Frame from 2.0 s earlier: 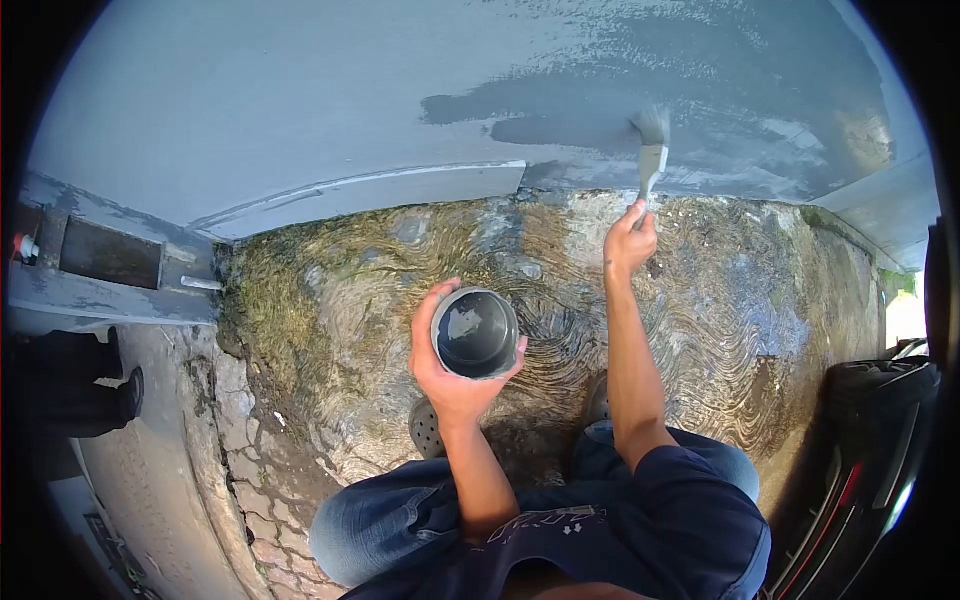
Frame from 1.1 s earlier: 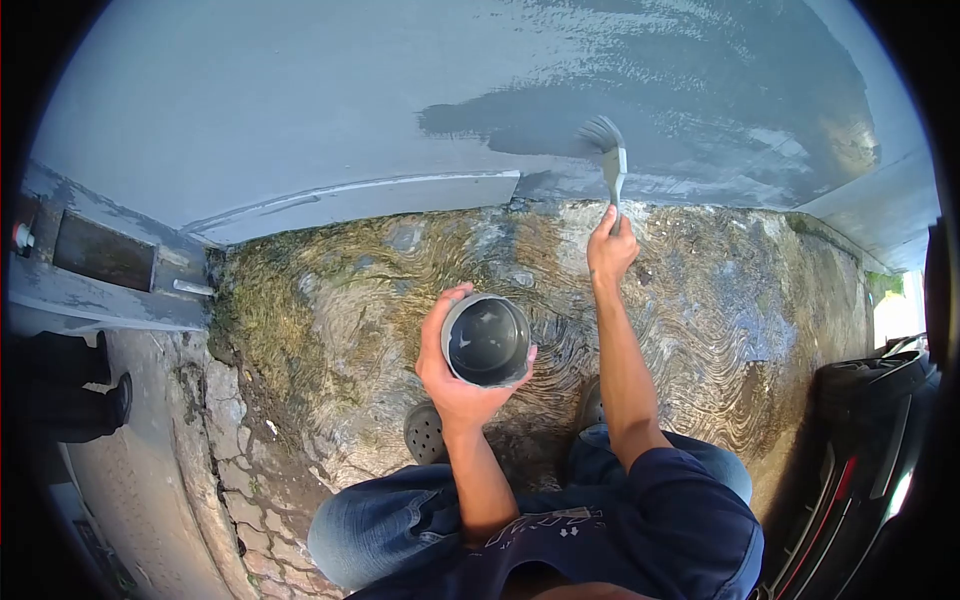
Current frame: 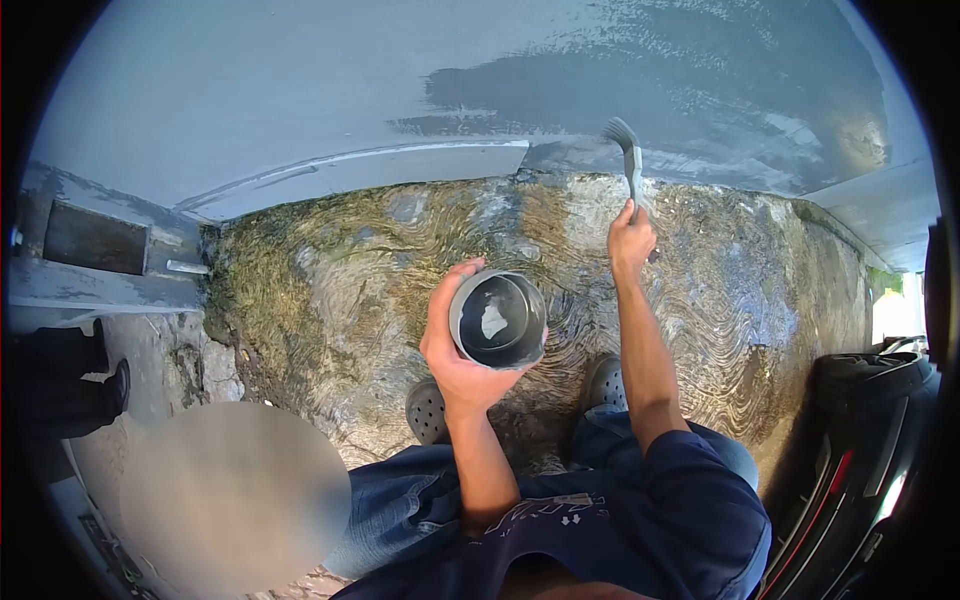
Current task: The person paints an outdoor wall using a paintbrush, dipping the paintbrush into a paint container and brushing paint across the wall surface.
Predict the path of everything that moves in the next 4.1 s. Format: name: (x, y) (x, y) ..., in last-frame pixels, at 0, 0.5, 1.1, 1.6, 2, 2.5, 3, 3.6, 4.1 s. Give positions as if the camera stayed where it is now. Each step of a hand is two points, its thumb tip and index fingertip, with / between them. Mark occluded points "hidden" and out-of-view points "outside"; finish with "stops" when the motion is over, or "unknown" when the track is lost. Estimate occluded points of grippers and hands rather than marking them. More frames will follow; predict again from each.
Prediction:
paintbrush with gray handle: (631, 165) (388, 164) (526, 159) (497, 154) (623, 175) (626, 186) (640, 167) (731, 191) (598, 159)
gray paint container: (498, 319) (437, 326) (485, 322) (450, 315) (510, 311) (502, 300) (567, 292) (581, 292) (586, 289)
left hand: (539, 334)/(463, 267) (494, 333)/(402, 279) (535, 336)/(456, 267) (505, 323)/(414, 267) (550, 326)/(481, 259) (548, 311)/(480, 248) (600, 308)/(554, 242) (611, 307)/(572, 244) (615, 304)/(577, 242)
right hand: (630, 201)/(631, 211) (418, 211)/(428, 209) (524, 202)/(525, 207) (519, 193)/(527, 197) (609, 207)/(607, 218) (627, 215)/(628, 221) (630, 197)/(625, 205) (725, 214)/(720, 217) (612, 203)/(608, 198)

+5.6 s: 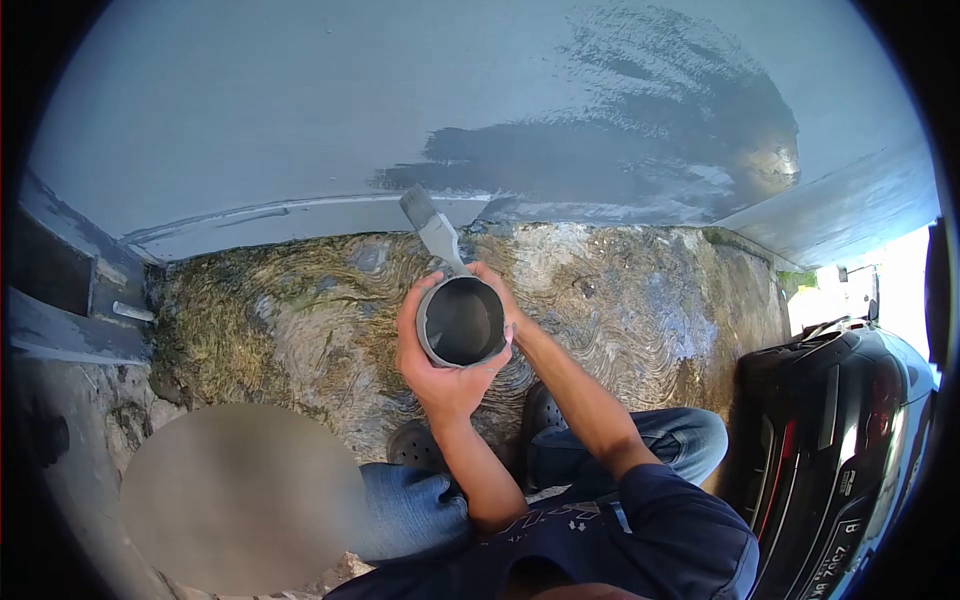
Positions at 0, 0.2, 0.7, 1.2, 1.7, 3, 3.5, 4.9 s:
paintbrush with gray handle: (437, 234) (490, 190) (493, 157) (648, 171) (405, 157) (396, 188) (579, 190) (346, 222)
gray paint container: (462, 321) (460, 320) (449, 330) (451, 343) (446, 361) (489, 344) (456, 353) (397, 369)
left hand: (503, 336)/(431, 282) (502, 332)/(434, 279) (495, 335)/(419, 290) (490, 344)/(415, 304) (486, 357)/(406, 321) (525, 339)/(449, 303) (497, 356)/(423, 308) (447, 374)/(360, 324)
right hand: (458, 269)/(452, 275) (504, 233)/(486, 257) (490, 194)/(481, 211) (627, 187)/(601, 200) (420, 200)/(422, 216) (409, 222)/(399, 242) (562, 215)/(552, 225) (363, 255)/(370, 271)

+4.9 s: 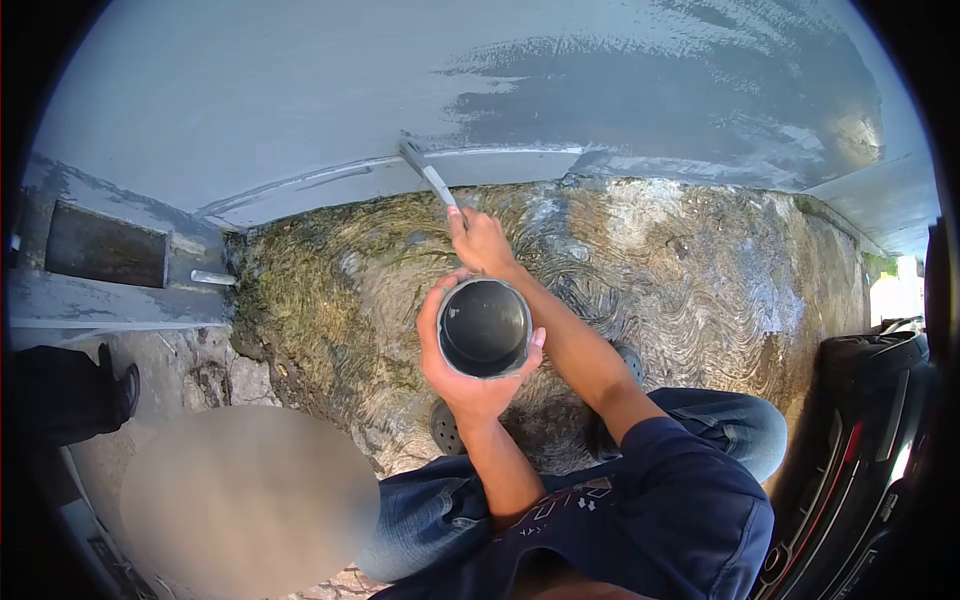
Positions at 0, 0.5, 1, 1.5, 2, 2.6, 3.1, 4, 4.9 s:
paintbrush with gray handle: (432, 177) (608, 159) (389, 177) (657, 173) (618, 182) (519, 150) (706, 107) (719, 103) (733, 120)
gray paint container: (485, 327) (518, 317) (484, 336) (521, 325) (522, 327) (540, 317) (519, 336) (486, 324) (496, 316)
left hand: (537, 334)/(447, 280) (558, 330)/(481, 271) (540, 341)/(449, 286) (568, 334)/(488, 278) (568, 337)/(489, 280) (586, 328)/(511, 268) (577, 344)/(480, 284) (538, 331)/(446, 279) (547, 325)/(463, 274)
right hand: (451, 209)/(459, 225) (620, 183)/(633, 193) (413, 201)/(432, 201) (659, 195)/(663, 212) (622, 201)/(615, 219) (528, 180)/(526, 206) (699, 137)/(694, 152) (709, 133)/(693, 149) (708, 130)/(681, 142)

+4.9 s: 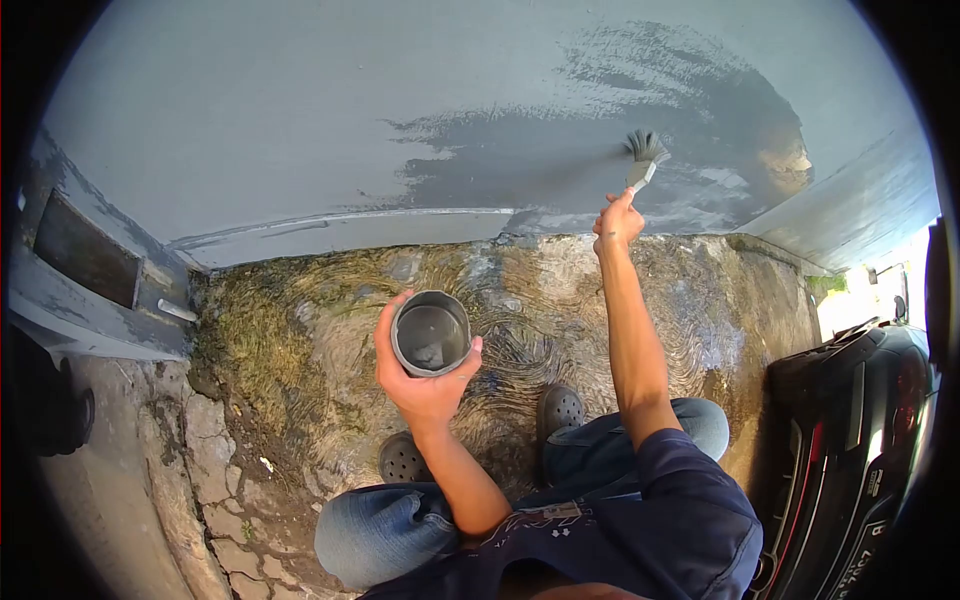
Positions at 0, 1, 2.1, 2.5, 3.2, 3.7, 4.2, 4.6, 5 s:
paintbrush with gray handle: (643, 169) (635, 181) (552, 170) (493, 182) (414, 178) (420, 175) (519, 196) (490, 211) (457, 218)
gray paint container: (430, 333) (447, 330) (439, 341) (394, 359) (386, 355) (424, 324) (368, 333) (411, 317) (394, 331)
left hand: (473, 342)/(404, 297) (485, 337)/(420, 291) (483, 348)/(415, 301) (440, 359)/(359, 320) (423, 358)/(344, 316) (435, 336)/(370, 293) (406, 330)/(329, 302) (472, 310)/(377, 269) (460, 322)/(365, 283)
right hand: (620, 181)/(598, 195) (620, 196)/(592, 205) (538, 195)/(524, 215) (493, 213)/(485, 227) (416, 214)/(422, 226) (419, 212)/(427, 231) (502, 216)/(485, 220) (482, 224)/(453, 226) (450, 237)/(417, 244)

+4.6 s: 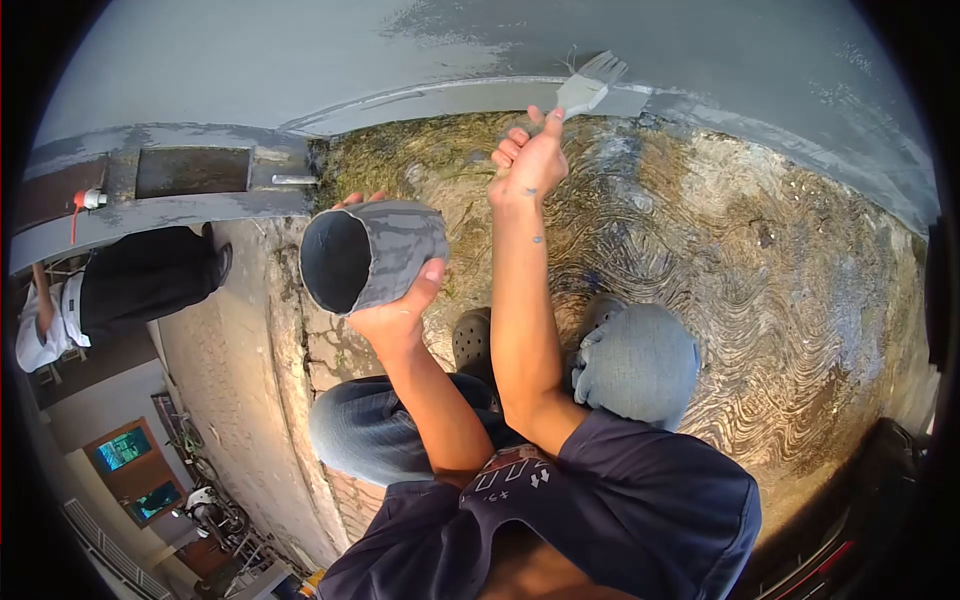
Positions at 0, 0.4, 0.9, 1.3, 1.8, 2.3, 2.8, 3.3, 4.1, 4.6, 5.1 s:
paintbrush with gray handle: (581, 93) (523, 103) (652, 129) (600, 137) (583, 132) (601, 130) (595, 139) (585, 136) (577, 123) (598, 120) (608, 127)
gray paint container: (370, 256) (356, 267) (435, 196) (474, 238) (474, 258) stops
left hand: (438, 257)/(338, 204) (420, 270)/(325, 221) (472, 202)/(423, 178) (496, 235)/(448, 229) (499, 252)/(451, 250) (503, 326)/(491, 249) (543, 333)/(538, 265) (548, 330)/(536, 266) (307, 174)/(337, 131) outside (425, 139)/(400, 108)
right hand: (564, 111)/(530, 109) (507, 128)/(474, 133) (616, 130)/(599, 149) (571, 146)/(563, 165) (541, 144)/(537, 161) (552, 140)/(548, 159) (553, 147)/(556, 166) (547, 149)/(551, 166) (532, 148)/(538, 167) (548, 141)/(551, 162) (558, 141)/(559, 159)

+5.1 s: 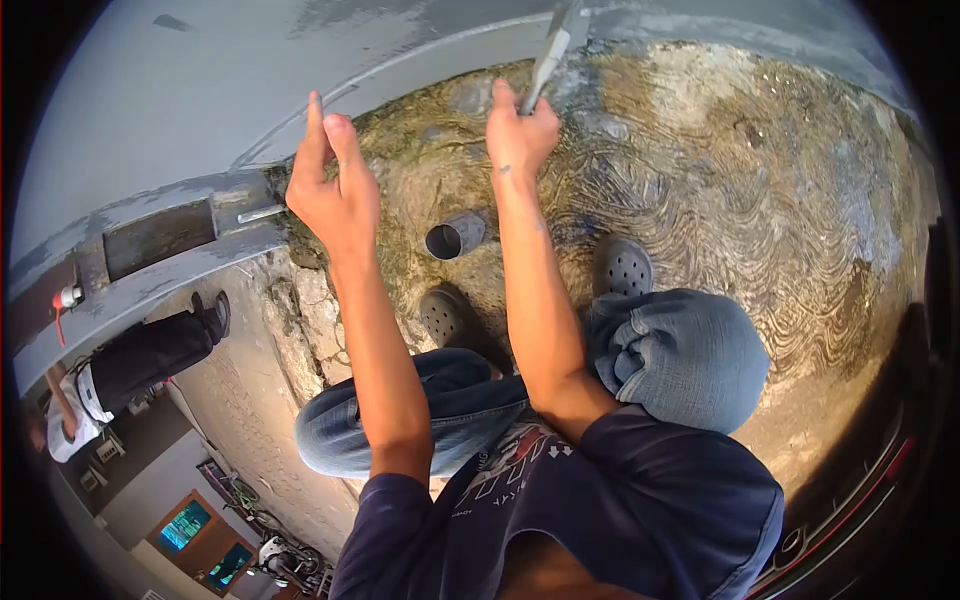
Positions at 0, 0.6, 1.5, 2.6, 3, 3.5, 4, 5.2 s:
paintbrush with gray handle: (550, 52) (525, 82) (521, 69) (555, 53) (543, 61) (551, 62) (527, 55) (511, 59)
left hand: (343, 115)/(316, 97) (558, 296)/(532, 220) (440, 217)/(398, 142) unknown
right hand: (501, 82)/(510, 102) (485, 97)/(494, 116) (479, 101)/(494, 118) (510, 73)/(517, 97) (501, 82)/(506, 101) (504, 87)/(509, 107) (479, 96)/(494, 112) (462, 86)/(478, 105)

